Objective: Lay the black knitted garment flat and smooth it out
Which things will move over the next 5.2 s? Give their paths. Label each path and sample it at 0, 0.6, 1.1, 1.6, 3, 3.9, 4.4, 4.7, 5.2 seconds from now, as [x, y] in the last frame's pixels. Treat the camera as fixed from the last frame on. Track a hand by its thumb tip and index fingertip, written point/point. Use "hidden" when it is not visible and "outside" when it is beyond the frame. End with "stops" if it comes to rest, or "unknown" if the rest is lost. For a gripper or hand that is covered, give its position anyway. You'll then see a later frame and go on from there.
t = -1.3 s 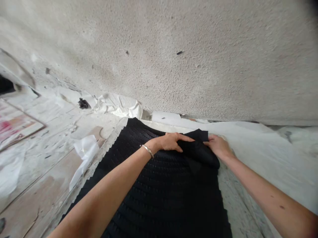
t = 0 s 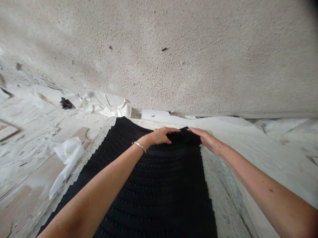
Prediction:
black knitted garment: [141, 182] [141, 182] [141, 182] [142, 182] [144, 182] [144, 181] [146, 179] [145, 177] [145, 176]
left hand: [170, 143]/[181, 132] [168, 138]/[173, 131] [169, 132]/[171, 128] [171, 133]/[172, 130] [176, 128]/[176, 125] [180, 131]/[181, 127] [167, 120]/[170, 119] [170, 138]/[174, 135] [174, 144]/[175, 140]
right hand: [190, 128]/[186, 131] [188, 135]/[192, 126] [189, 136]/[193, 125] [190, 146]/[190, 133] [195, 153]/[187, 141] [193, 149]/[188, 138] [190, 139]/[187, 131] [186, 133]/[189, 130] [190, 133]/[192, 128]

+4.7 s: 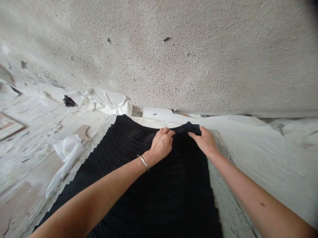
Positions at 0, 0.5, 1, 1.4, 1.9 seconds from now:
left hand: [171, 138]/[175, 135] [175, 145]/[177, 140] [182, 152]/[178, 137] stops
right hand: [190, 133]/[193, 130] [194, 133]/[197, 128] [197, 133]/[198, 127] [190, 131]/[188, 126] [191, 131]/[189, 126]

